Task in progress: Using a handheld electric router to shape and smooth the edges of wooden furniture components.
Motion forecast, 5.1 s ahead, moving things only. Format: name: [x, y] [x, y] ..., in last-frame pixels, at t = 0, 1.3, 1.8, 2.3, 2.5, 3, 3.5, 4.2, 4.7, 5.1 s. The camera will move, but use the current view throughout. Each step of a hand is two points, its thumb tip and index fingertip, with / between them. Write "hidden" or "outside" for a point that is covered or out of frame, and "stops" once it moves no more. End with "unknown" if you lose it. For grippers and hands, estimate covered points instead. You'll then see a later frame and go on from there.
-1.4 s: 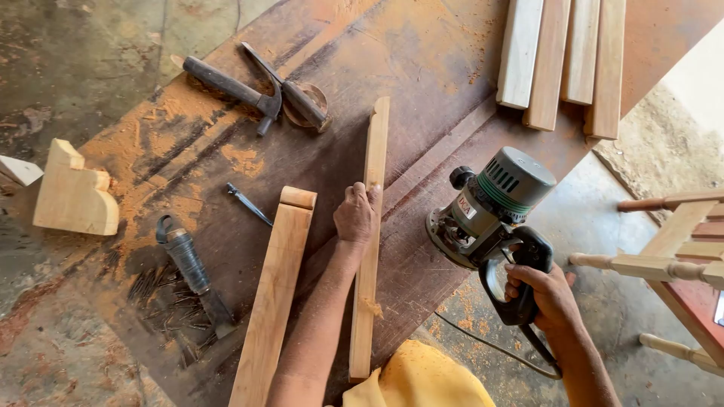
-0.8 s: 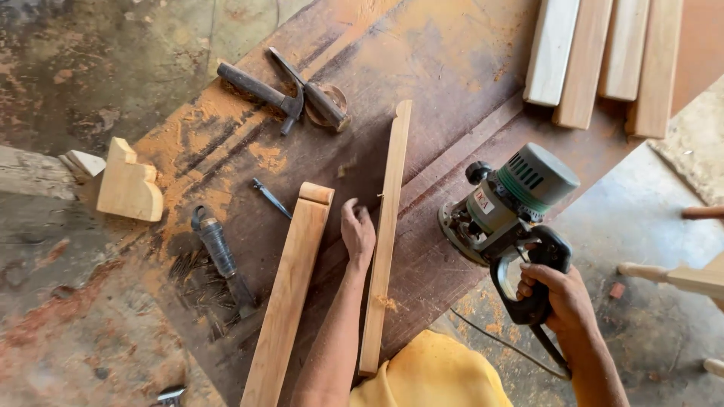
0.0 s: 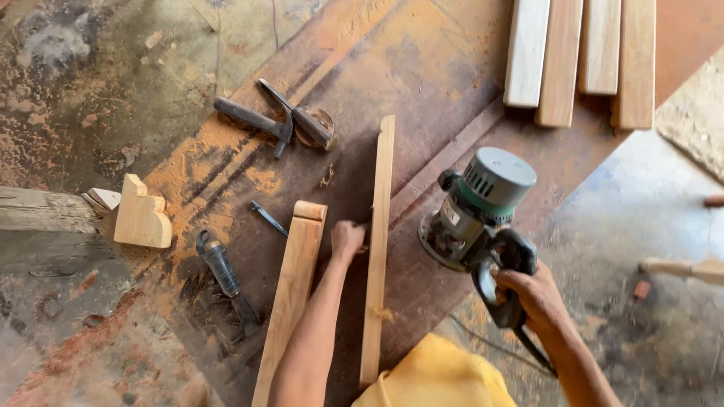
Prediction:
green and grey electric router: [475, 215] hidden hidden [469, 237] [471, 234] [475, 277] [474, 267] [458, 276] [459, 272] [453, 275]
narrow wooden slat: [378, 251] [301, 256] [351, 180] [373, 182] [376, 170] [390, 184] [433, 212] [424, 185] stops
left hand: [365, 227]/[360, 235] [319, 244]/[285, 218] [383, 202]/[373, 201] [388, 210]/[381, 219] [393, 196]/[396, 200] [401, 188]/[406, 181] [445, 223]/[444, 200] [462, 241]/[462, 213] stops

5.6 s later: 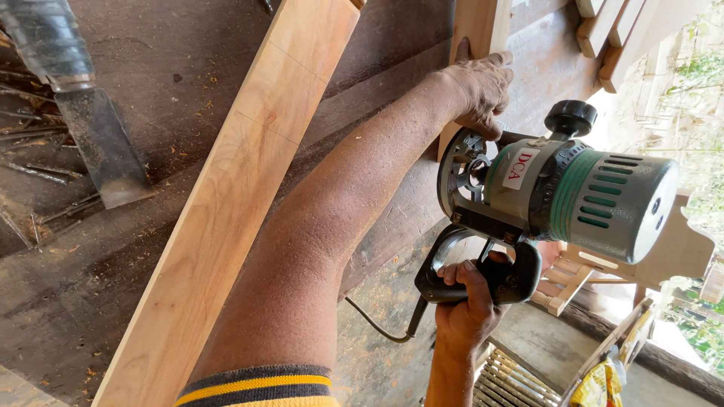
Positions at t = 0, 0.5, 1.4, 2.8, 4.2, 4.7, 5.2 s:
green and grey electric router: [543, 192] [545, 190] [547, 180] [553, 159] [552, 133] [544, 132] [548, 123]
narrow wooden slat: [481, 36] [477, 34] [473, 44] [474, 50] [479, 0] outside outside
left hand: [495, 144]/[489, 116] [496, 143]/[484, 120] [466, 109]/[518, 83] [444, 95]/[510, 9] [451, 101]/[510, 0] [452, 96]/outside [454, 101]/outside
right hand: [470, 270]/[491, 252] [469, 267]/[492, 249] [478, 257]/[499, 239] [480, 242]/[502, 222] [480, 217]/[501, 198] [482, 220]/[501, 199] [487, 216]/[507, 196]

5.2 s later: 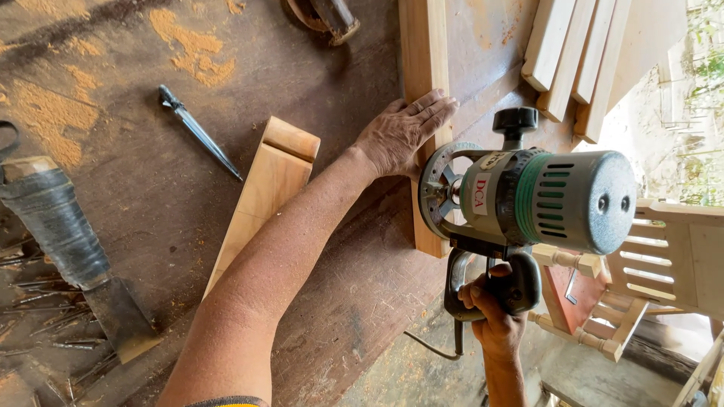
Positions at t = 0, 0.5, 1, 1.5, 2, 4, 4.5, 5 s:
green and grey electric router: [515, 201] [510, 196] [505, 187] [541, 291] [400, 353] hidden [491, 197] [432, 120]
narrow wooden slat: [427, 96] [425, 105] [422, 99] [413, 83] [401, 83] [330, 180] [248, 234] [251, 232]
left hand: [428, 189]/[454, 104] [422, 188]/[453, 106] [418, 188]/[449, 105] [395, 165]/[433, 128] [388, 166]/[394, 165] [344, 188]/[339, 166] [329, 147]/[312, 130] [358, 154]/[331, 108]
right hand: [476, 294]/[492, 273] [476, 289]/[491, 265] [472, 281]/[489, 257] [535, 371]/[537, 342] [400, 371]/[402, 366] unknown

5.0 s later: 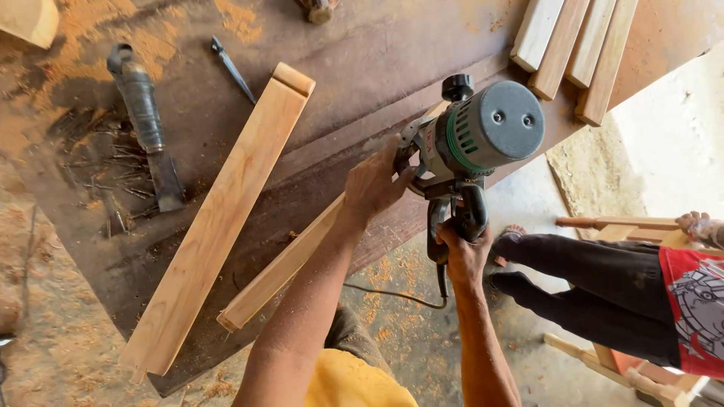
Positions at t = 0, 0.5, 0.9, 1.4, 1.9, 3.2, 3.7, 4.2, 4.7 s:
green and grey electric router: [466, 141] [469, 142] [465, 139] [462, 134] [469, 126] [485, 104] [497, 97] [497, 89] [489, 77]
left hand: [412, 165]/[394, 135] [417, 147]/[402, 130] [416, 146]/[395, 130] [410, 151]/[385, 127] [414, 167]/[393, 146] [407, 169]/[401, 152] stops
right hand: [442, 227]/[457, 203] [434, 219]/[452, 197] [434, 215]/[452, 196] [434, 211]/[451, 193] [444, 203]/[459, 184] [460, 180]/[473, 161] [468, 172]/[482, 156] [471, 163]/[483, 147] [464, 152]/[476, 134]

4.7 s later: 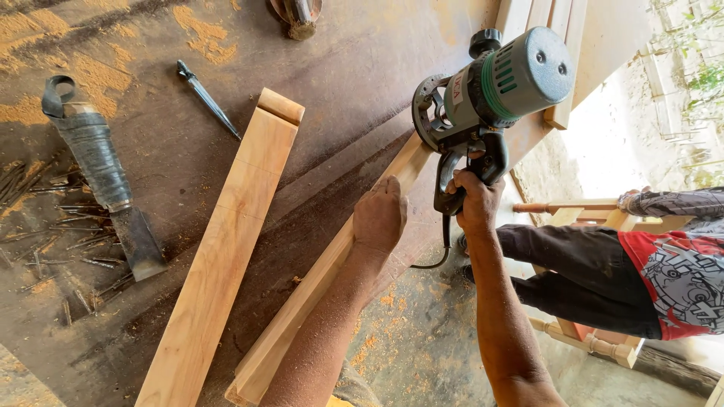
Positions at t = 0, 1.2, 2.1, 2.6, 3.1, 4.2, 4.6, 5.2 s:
green and grey electric router: [481, 98] [539, 147] [394, 231] [321, 257] [317, 264] [310, 249] [319, 211] [335, 148]
narrow wooden slat: [337, 254] [323, 256] [324, 190] [284, 163] [272, 171] [265, 168] [270, 159] [265, 153]
left hand: [405, 197]/[389, 178] [322, 245]/[320, 225] [278, 310]/[244, 274] [254, 274]/[243, 244] [252, 253]/[247, 234] [256, 272]/[244, 242] [271, 280]/[246, 237] [268, 270]/[245, 232]
right hand: [461, 174]/[470, 155] [516, 217]/[517, 213] [418, 312]/[421, 288] [344, 341]/[343, 316] [328, 350]/[331, 321] [318, 329]/[323, 306] [321, 289]/[329, 266] [333, 221]/[340, 201]

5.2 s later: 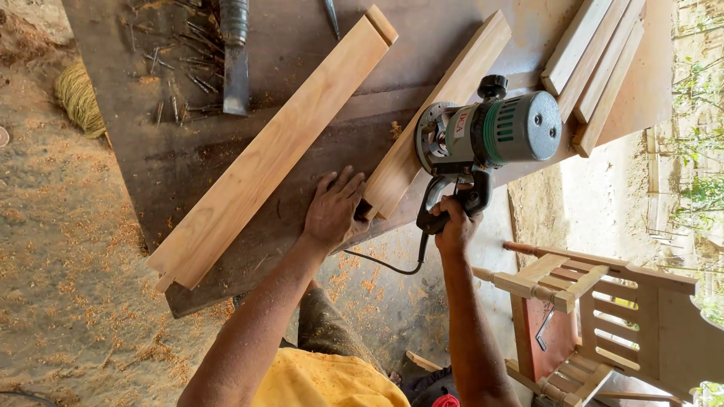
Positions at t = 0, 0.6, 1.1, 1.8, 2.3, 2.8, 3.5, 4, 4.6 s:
green and grey electric router: [481, 136] [507, 97] [523, 70] [537, 34] [549, 13] outside [502, 42] [523, 165] [479, 241]
narrow wooden slat: [428, 115] [437, 113] [440, 104] [437, 88] [441, 85] [428, 86] [392, 122] [385, 143] [456, 41]
left hand: [368, 223]/[361, 181] [363, 219]/[361, 182] [361, 218]/[363, 174] [354, 216]/[357, 167] [356, 212]/[356, 167] [345, 205]/[340, 172] [297, 230]/[286, 186] [335, 204]/[305, 155] [421, 65]/[455, 69]
right hand: [447, 201]/[460, 185] [470, 160]/[483, 146] [485, 131]/[498, 118] [500, 89]/[513, 78] [514, 67]/[525, 57] [519, 57]/[536, 46] [489, 84]/[506, 66] [521, 211]/[519, 210] [471, 276]/[475, 266]

